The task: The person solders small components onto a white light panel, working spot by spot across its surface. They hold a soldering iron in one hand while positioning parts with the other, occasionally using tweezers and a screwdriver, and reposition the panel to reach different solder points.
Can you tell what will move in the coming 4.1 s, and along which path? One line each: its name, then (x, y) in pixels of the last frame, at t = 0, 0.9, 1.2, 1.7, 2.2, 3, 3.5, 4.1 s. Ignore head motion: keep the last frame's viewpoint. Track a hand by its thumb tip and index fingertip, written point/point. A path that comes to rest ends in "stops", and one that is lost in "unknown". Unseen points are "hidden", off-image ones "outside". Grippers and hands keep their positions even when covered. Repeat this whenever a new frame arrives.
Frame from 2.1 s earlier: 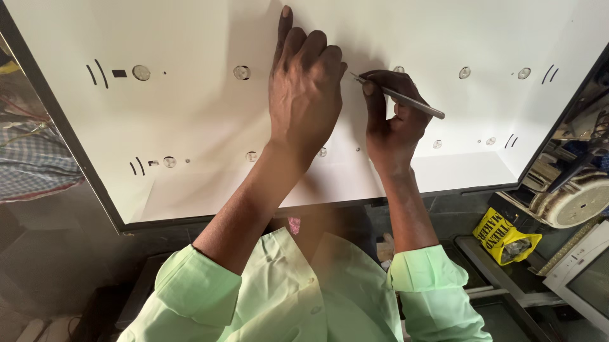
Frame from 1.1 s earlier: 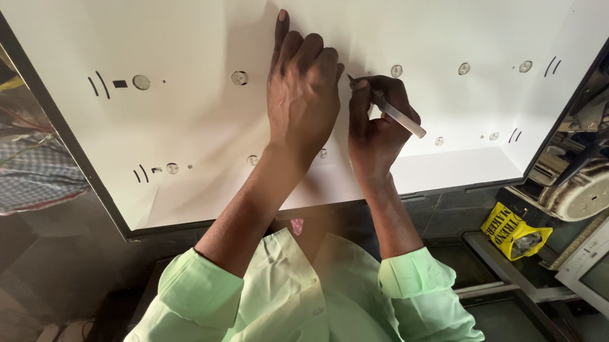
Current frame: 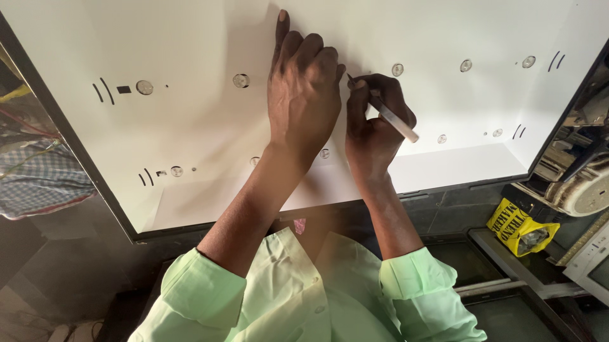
metal tweezers: (383, 108) (381, 113) (379, 112) (375, 112) (376, 114) (396, 122) (376, 102) (378, 101)
right hand: (362, 76)/(360, 77) (360, 74)/(360, 76) (359, 74)/(360, 76) (358, 82)/(358, 79) (360, 76)/(359, 81) (388, 85)/(390, 72) (354, 64)/(364, 65) (354, 62)/(363, 62)

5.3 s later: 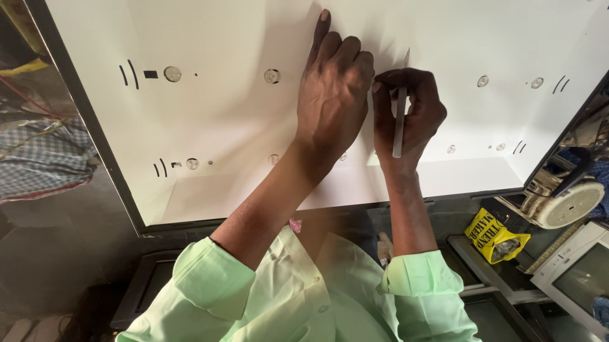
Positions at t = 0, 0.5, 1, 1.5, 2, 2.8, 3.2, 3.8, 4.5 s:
metal tweezers: (402, 105) (416, 86) (416, 81) (414, 107) (429, 80) (435, 74) (441, 72) (444, 70) (433, 81)
left hand: (355, 67)/(363, 70) (357, 67)/(363, 73) (367, 58)/(371, 66) (370, 73)/(366, 80) (357, 71)/(366, 71) (366, 70)/(366, 78) (374, 66)/(375, 72) (371, 59)/(378, 69) (382, 49)/(388, 48)
right hand: (381, 78)/(389, 75) (383, 76)/(395, 73) (394, 67)/(397, 66) (411, 76)/(408, 77) (384, 76)/(389, 73) (390, 75)/(384, 72) (394, 75)/(387, 69) (396, 76)/(387, 70) (383, 46)/(374, 52)

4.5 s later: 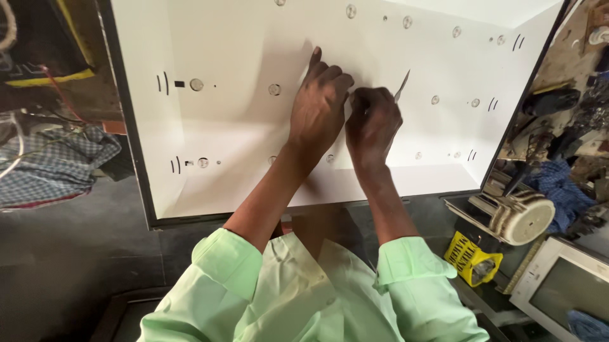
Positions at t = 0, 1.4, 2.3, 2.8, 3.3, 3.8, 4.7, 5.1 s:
black-handled soldering iron: hidden (511, 169) (507, 181) (510, 211) (487, 216) (513, 185) (509, 174) (479, 217)
left hand: (357, 71)/(362, 70) (321, 83)/(326, 81) (275, 85)/(285, 83) (270, 86)/(281, 83) (272, 85)/(280, 82) (288, 87)/(298, 84) (297, 80)/(304, 78) (338, 79)/(344, 75)
right hand: (357, 69)/(351, 73) (498, 175)/(512, 157) (509, 196)/(506, 191) (524, 231)/(511, 224) (495, 231)/(490, 228) (518, 202)/(516, 196) (514, 181)/(513, 175) (494, 250)/(481, 247)

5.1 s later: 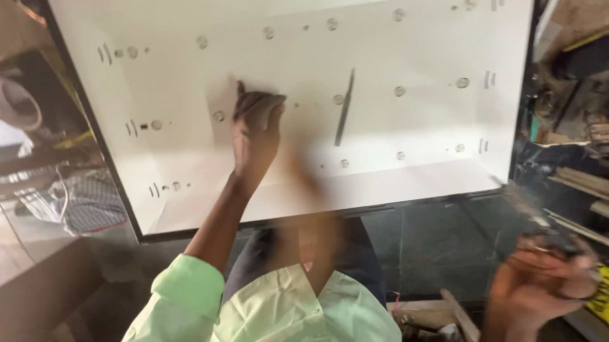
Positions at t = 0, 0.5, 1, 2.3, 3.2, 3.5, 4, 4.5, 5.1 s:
black-handled soldering iron: (542, 226) (361, 156) (368, 151) (372, 142) (370, 139) (367, 138) (372, 135) (368, 131) (367, 133)
left hand: (284, 93)/(288, 88) (291, 99)/(295, 93) (296, 101)/(301, 95) (296, 93)/(303, 91) (296, 91)/(306, 89) (295, 93)/(304, 89) (296, 91)/(306, 87) stops
right hand: (573, 272)/(554, 269) (371, 181)/(384, 162) (372, 177)/(392, 158) (375, 173)/(398, 151) (371, 169)/(397, 150) (371, 166)/(394, 147) (377, 163)/(396, 144) (374, 158)/(394, 140) (373, 157)/(390, 141)

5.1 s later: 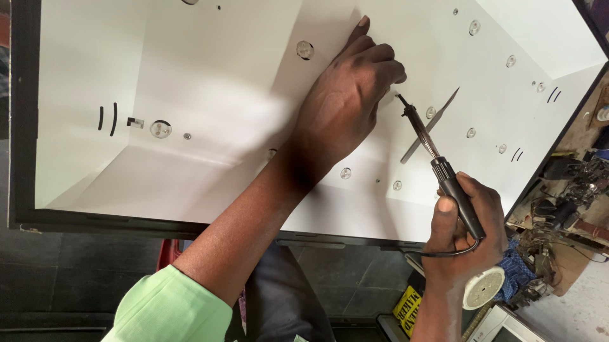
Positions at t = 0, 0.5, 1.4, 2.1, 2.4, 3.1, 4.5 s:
right hand: (448, 193)/(457, 180) (449, 197)/(457, 183) (463, 196)/(469, 179) stops

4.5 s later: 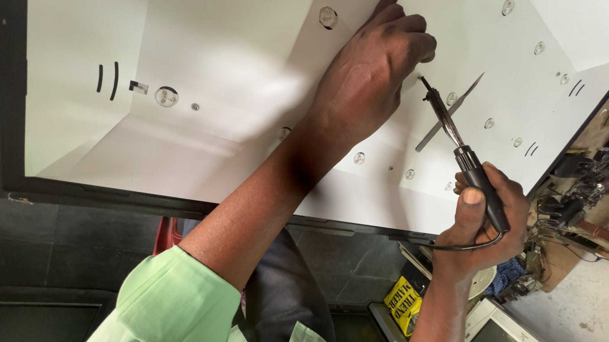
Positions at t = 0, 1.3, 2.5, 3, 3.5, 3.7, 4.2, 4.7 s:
black-handled soldering iron: (462, 152) (463, 152) (477, 149) (477, 147) (476, 148) (476, 148) (474, 149) (470, 150)
right hand: (479, 189)/(485, 173) (479, 191)/(487, 175) (498, 190)/(497, 171) (500, 191)/(497, 170) (498, 191)/(497, 170) (499, 192)/(498, 171) (495, 190)/(497, 172) (486, 193)/(496, 173)

